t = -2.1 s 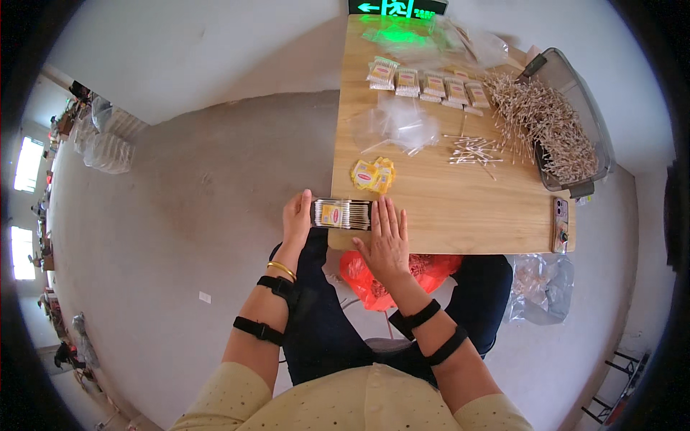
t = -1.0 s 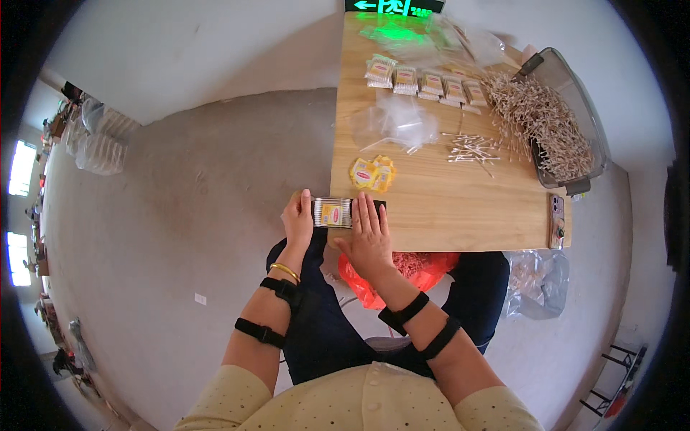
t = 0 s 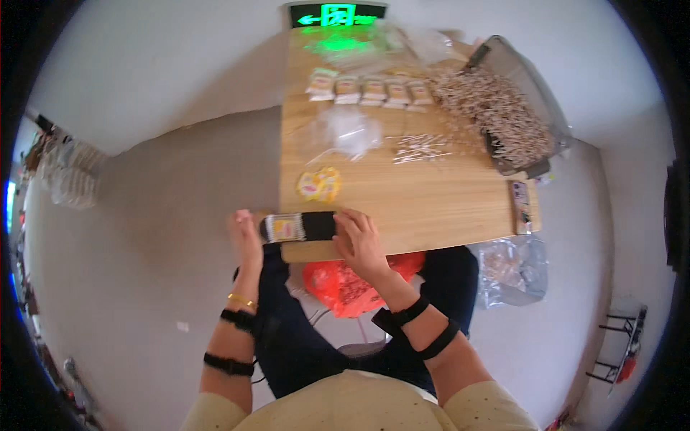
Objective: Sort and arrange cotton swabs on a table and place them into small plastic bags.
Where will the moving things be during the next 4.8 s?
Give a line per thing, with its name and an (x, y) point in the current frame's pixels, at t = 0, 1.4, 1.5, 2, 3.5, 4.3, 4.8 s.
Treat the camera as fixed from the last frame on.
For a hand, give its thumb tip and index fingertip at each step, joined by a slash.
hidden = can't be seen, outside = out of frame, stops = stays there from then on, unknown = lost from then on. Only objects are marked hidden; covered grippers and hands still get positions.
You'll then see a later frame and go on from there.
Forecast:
left hand: (254, 212)/(257, 214) (391, 217)/(389, 193) (392, 217)/(389, 193) (397, 221)/(401, 193) (400, 229)/(399, 196) (402, 228)/(406, 194) (404, 228)/(406, 193)
right hand: (341, 239)/(345, 215) (411, 171)/(413, 162) (411, 174)/(414, 167) (420, 185)/(426, 178) (438, 185)/(443, 184) (426, 184)/(426, 178) (432, 176)/(434, 167)

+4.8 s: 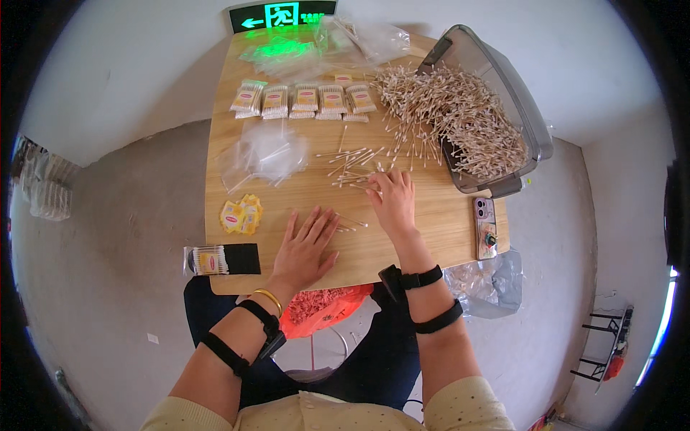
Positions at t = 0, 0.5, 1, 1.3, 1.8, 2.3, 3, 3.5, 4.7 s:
right hand: (370, 192)/(373, 182) (373, 187)/(377, 178) (379, 187)/(383, 186) (374, 199)/(377, 197) (360, 205)/(363, 200) (367, 218)/(366, 214) (364, 187)/(370, 183) (363, 201)/(365, 197) (352, 199)/(354, 196)

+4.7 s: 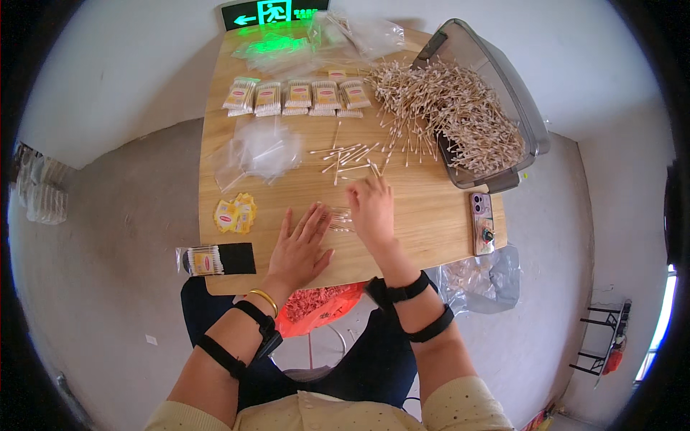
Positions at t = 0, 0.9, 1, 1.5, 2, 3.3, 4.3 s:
left hand: (330, 251)/(328, 214) (330, 249)/(327, 212) (331, 250)/(328, 212) (330, 250)/(327, 210) (351, 233)/(342, 189) (348, 239)/(341, 193) (323, 219)/(337, 197)
right hand: (346, 196)/(348, 193) (336, 171)/(333, 167) (334, 168)/(332, 165) (349, 189)/(350, 187) (382, 212)/(381, 209) (384, 217)/(382, 197) (395, 216)/(389, 199)

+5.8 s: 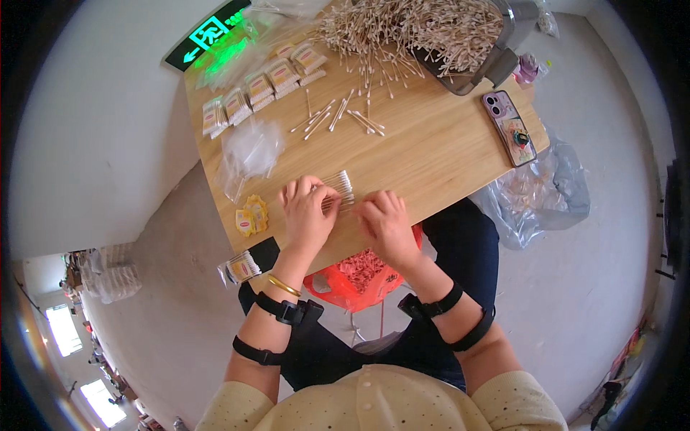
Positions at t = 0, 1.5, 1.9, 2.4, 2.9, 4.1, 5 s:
single cotton swab: hidden (276, 346) (281, 380) (279, 403) (268, 402) (311, 310) (341, 209)
left hand: (335, 201)/(333, 199) (295, 339)/(287, 344) (296, 374)/(291, 371) (273, 413)/(268, 400) (279, 403)/(278, 389) (300, 306)/(312, 304) (333, 217)/(304, 180)
right hand: (363, 219)/(359, 210) (313, 346)/(320, 337) (306, 395)/(320, 391) (355, 302)/(357, 295) (262, 429)/(269, 415) (329, 318)/(325, 315) (362, 188)/(361, 180)

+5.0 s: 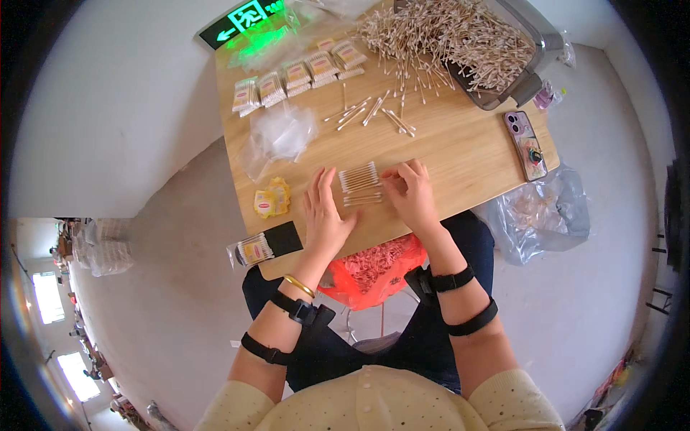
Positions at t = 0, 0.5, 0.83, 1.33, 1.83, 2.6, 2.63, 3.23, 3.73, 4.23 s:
left hand: (353, 209)/(332, 168) (346, 207)/(318, 174) (333, 211)/(324, 189) (336, 211)/(330, 189) (339, 212)/(332, 190) (341, 213)/(334, 191) (341, 213)/(334, 191) (342, 212)/(335, 191) (367, 212)/(329, 177) (374, 207)/(335, 172)
right hand: (385, 184)/(386, 176) (393, 204)/(388, 193) (380, 215)/(367, 194) (377, 209)/(365, 189) (374, 203)/(364, 184) (372, 189)/(363, 173) (372, 188)/(363, 173) (375, 176)/(363, 164) (372, 203)/(385, 155) (357, 207)/(364, 162)

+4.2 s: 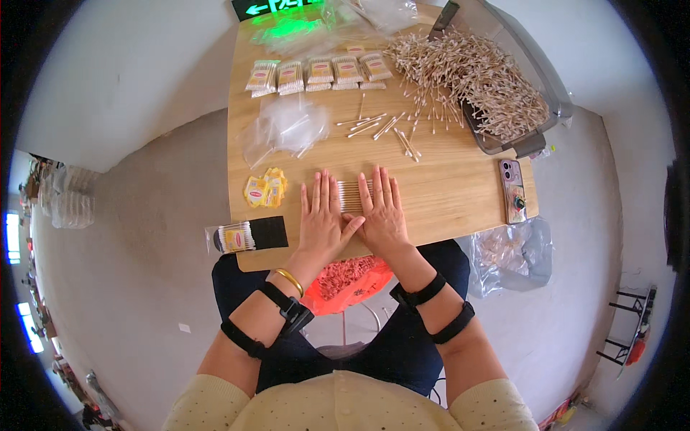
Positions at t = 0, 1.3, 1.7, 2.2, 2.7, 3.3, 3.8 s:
small clear swab bag with yellow label: (232, 237) (246, 231) stops
row of cotton swabs: (349, 196) (276, 228) (267, 229) (265, 230) (265, 231) (265, 232) (258, 232)
left hand: (363, 218)/(332, 176) (226, 211)/(231, 228) (225, 210)/(240, 223) (222, 212)/(234, 230) (222, 213)/(231, 229) (219, 213)/(229, 230) (225, 213)/(232, 226)
right hand: (345, 215)/(363, 173) (278, 240)/(283, 204) (263, 246)/(268, 209) (268, 253)/(285, 212) (284, 245)/(285, 237) (272, 249)/(275, 221) (249, 262)/(263, 215)

